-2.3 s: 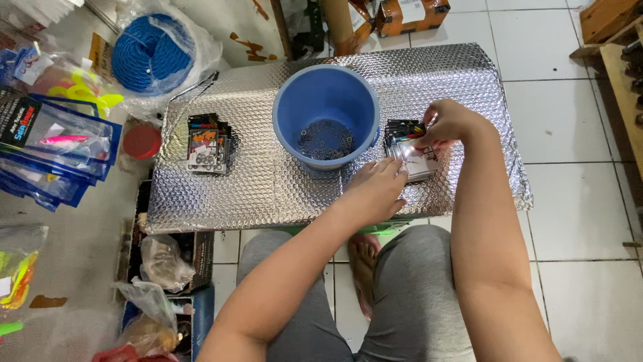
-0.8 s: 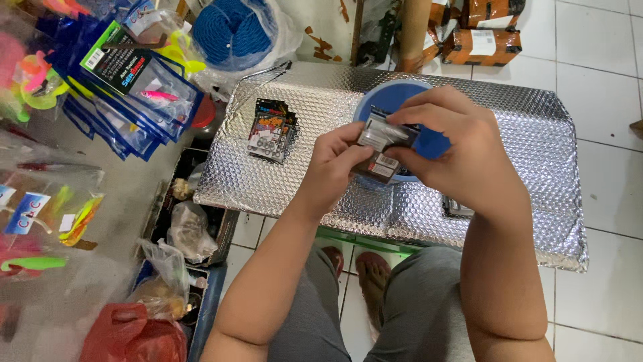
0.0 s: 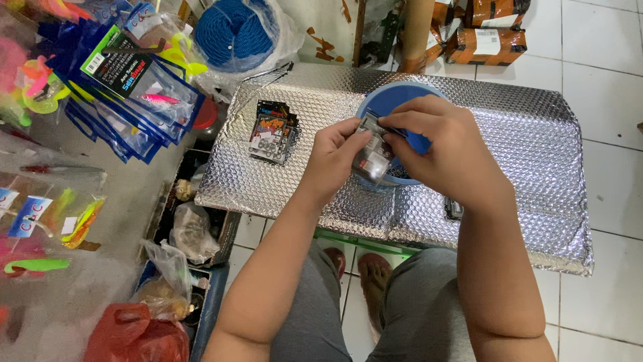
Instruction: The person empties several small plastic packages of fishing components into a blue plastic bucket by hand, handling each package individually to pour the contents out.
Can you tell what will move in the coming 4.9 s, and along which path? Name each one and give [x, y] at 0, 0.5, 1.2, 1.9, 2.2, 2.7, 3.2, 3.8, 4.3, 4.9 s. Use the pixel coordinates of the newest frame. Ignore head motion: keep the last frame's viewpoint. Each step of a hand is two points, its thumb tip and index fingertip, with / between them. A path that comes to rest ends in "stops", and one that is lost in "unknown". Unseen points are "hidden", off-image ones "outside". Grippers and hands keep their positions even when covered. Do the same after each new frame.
small printed plastic packet: [375, 151] [374, 150] [375, 151] [377, 150] [379, 146] [380, 142] [362, 124] [336, 117] [330, 116] [321, 111]
left hand: [371, 132]/[381, 135] [372, 133]/[383, 135] [373, 135]/[384, 133] [372, 134]/[384, 136] [372, 135]/[381, 134] [383, 179]/[388, 139] [382, 153]/[360, 87] [345, 133]/[327, 81] [343, 125]/[328, 90] [349, 130]/[331, 97]
right hand: [386, 136]/[382, 125] [394, 133]/[390, 132] [399, 132]/[394, 132] [401, 129]/[398, 130] [404, 117]/[405, 121] [397, 119]/[400, 112] [383, 120]/[369, 116] [345, 128]/[346, 110] [345, 119]/[342, 108] [325, 126]/[322, 115]

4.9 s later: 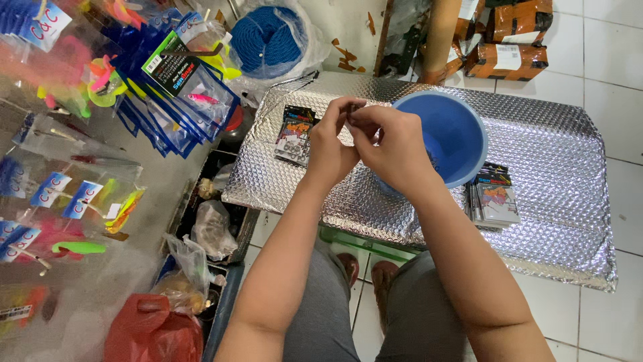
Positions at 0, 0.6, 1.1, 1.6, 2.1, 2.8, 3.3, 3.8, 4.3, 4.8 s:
small printed plastic packet: [352, 115] [336, 113] [329, 109] [333, 110] [335, 109] [340, 114] [340, 114] [331, 109] [334, 108] [340, 108]
left hand: [376, 134]/[362, 102] [366, 125]/[337, 95] [358, 120]/[328, 92] [361, 124]/[334, 92] [362, 126]/[335, 93] [364, 132]/[341, 97] [369, 130]/[349, 99] [363, 121]/[332, 92] [366, 121]/[333, 93] [369, 123]/[338, 92]
right hand: [355, 129]/[353, 118] [420, 128]/[422, 121] [418, 183]/[413, 169] [421, 190]/[416, 178] [419, 181]/[417, 171] [357, 102]/[356, 97] [356, 110]/[352, 102] [413, 128]/[410, 120] [418, 175]/[416, 165] [417, 186]/[415, 178]

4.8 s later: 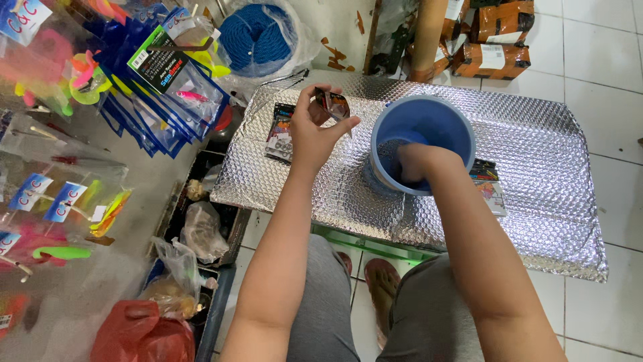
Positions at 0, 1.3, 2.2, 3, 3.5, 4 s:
right hand: [409, 183]/[407, 175] [407, 185]/[403, 176] [401, 172]/[401, 165] [356, 92]/[351, 92] [353, 103]/[347, 100] [372, 91]/[367, 87]

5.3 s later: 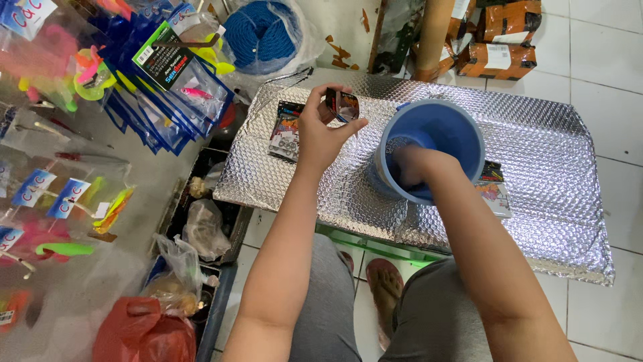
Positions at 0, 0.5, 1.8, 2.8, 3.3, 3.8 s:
right hand: [408, 184]/[402, 174] [405, 158]/[398, 155] [373, 102]/[356, 100] [412, 101]/[395, 100] [415, 152]/[402, 144] [413, 175]/[408, 168]

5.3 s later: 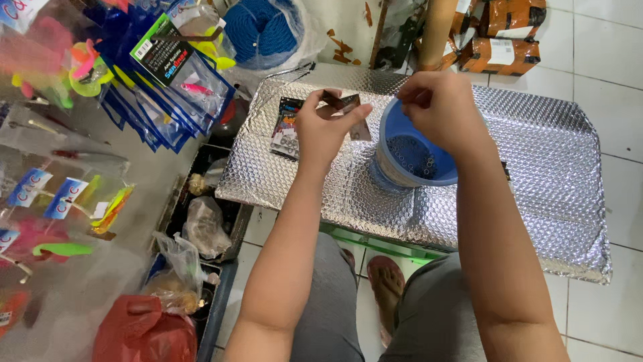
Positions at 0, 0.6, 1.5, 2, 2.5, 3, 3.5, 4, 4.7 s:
small printed plastic packet: [350, 113] [358, 119] [367, 116] [337, 105] [321, 106] [328, 106] [331, 105] [335, 104] [337, 106]
left hand: [371, 107]/[339, 93] [382, 123]/[352, 107] [391, 132]/[371, 100] [360, 122]/[340, 88] [346, 119]/[325, 87] [353, 121]/[333, 88] [354, 122]/[335, 87] [358, 122]/[337, 85] [359, 119]/[341, 90]
right hand: [406, 110]/[402, 97] [401, 94]/[397, 86] [387, 107]/[379, 90] [408, 93]/[411, 80] [406, 170]/[407, 160] [419, 184]/[417, 173] [424, 172]/[418, 163] [419, 108]/[416, 102] [360, 101]/[346, 95]

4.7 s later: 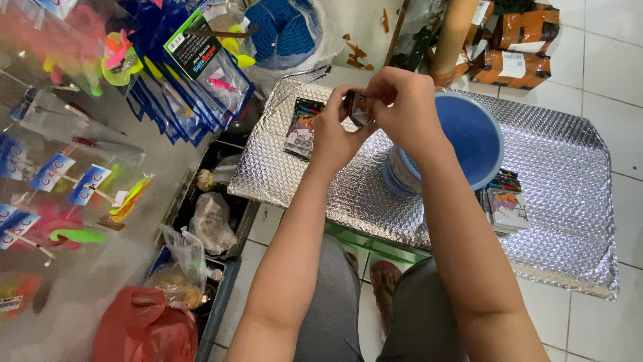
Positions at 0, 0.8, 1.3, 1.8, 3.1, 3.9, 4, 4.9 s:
small printed plastic packet: [359, 109] [362, 108] [372, 110] [377, 109] [365, 110] stops
left hand: [380, 122]/[364, 93] [383, 127]/[368, 91] [392, 128]/[379, 90] [396, 127]/[383, 92] [390, 124]/[373, 93] stops
right hand: [381, 104]/[368, 98] [428, 82]/[423, 79] [434, 165]/[424, 160] [422, 191]/[423, 178] [381, 105]/[376, 101] [384, 109]/[376, 102] [383, 109]/[375, 101] [428, 170]/[419, 162]

